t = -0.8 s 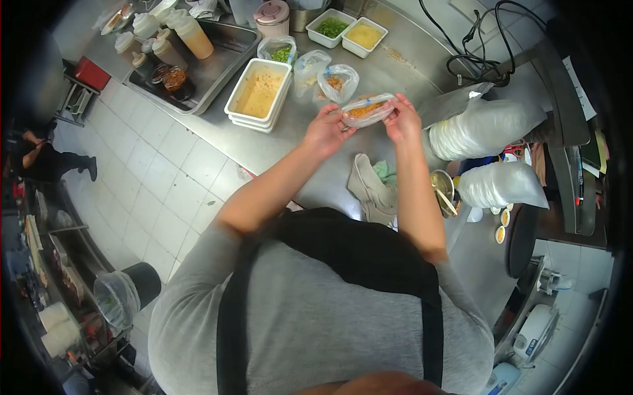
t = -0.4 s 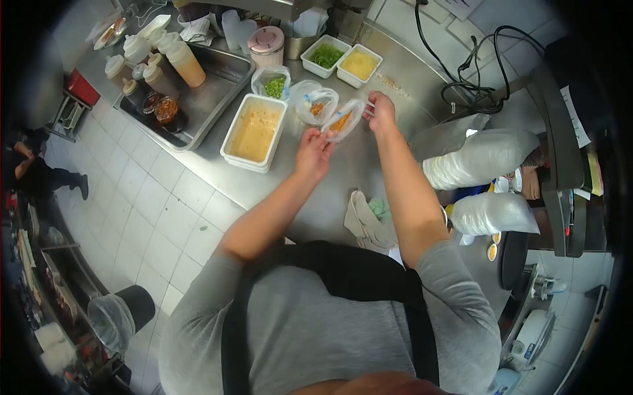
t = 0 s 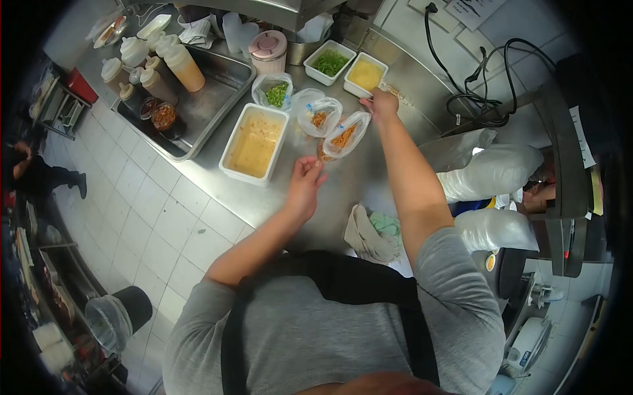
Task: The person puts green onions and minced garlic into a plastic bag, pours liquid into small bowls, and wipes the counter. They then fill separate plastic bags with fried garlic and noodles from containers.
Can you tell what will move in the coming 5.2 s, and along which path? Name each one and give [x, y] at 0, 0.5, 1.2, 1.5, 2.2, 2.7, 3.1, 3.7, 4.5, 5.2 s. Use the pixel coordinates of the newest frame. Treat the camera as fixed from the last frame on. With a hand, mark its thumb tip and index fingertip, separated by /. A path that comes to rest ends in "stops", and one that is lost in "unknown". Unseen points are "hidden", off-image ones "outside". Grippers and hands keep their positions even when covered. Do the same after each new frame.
white container of yellow noodles: [366, 75] [391, 138] [321, 229] [320, 233] [330, 230] [357, 241] stops
beige cleaning cloth: [369, 237] [369, 237] [369, 237] [369, 237] [360, 234] [352, 253] stops
clear plastic bag with blue print: hidden hidden hidden hidden hidden [523, 243] [522, 244] [506, 302] [359, 259] [361, 270]
left hand: [318, 162]/[315, 160] [322, 197]/[325, 190] [299, 222]/[303, 206] [300, 221]/[302, 207] [292, 214]/[280, 203] [296, 225]/[287, 202] [338, 251]/[342, 228] [425, 329]/[436, 342] [351, 276]/[340, 266] [332, 255]/[339, 248]
right hand: [371, 88]/[372, 92] [402, 158]/[403, 165] [358, 220]/[350, 212] [353, 236]/[339, 225] [362, 246]/[365, 236] [527, 244]/[538, 238] [539, 249]/[543, 247] [535, 334]/[549, 315] [388, 241]/[399, 231] [379, 287]/[387, 254]

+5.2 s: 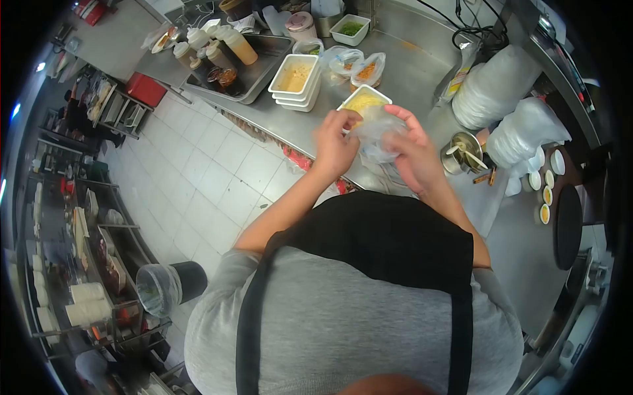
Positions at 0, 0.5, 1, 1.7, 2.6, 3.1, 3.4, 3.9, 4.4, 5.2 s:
white container of yellow noodles: [365, 104] [365, 104] [365, 104] [377, 119] [356, 119] stops
clear plastic bag with blue print: [377, 134] [361, 133] [356, 136] [332, 104] [341, 94] [340, 95] [342, 98] [344, 104] [338, 113] [329, 135]
handful of yellow noodles: hidden hidden hidden hidden hidden hidden [381, 119] [400, 103] [411, 91] [326, 116]
left hand: [353, 132]/[356, 119] [345, 130]/[338, 116] [323, 132]/[332, 121] [311, 113]/[315, 93] [319, 102]/[326, 79] [317, 104]/[326, 81] [319, 108]/[329, 85] [322, 115]/[329, 94] [322, 126]/[324, 110] [321, 138]/[323, 122]
right hand: [391, 138]/[390, 106] [386, 144]/[383, 110] [380, 138]/[362, 129] [406, 119]/[411, 115] [384, 119]/[367, 114] [389, 124]/[370, 120] [388, 125]/[376, 122] [406, 113]/[397, 97] [413, 103]/[409, 84] [335, 123]/[324, 110]

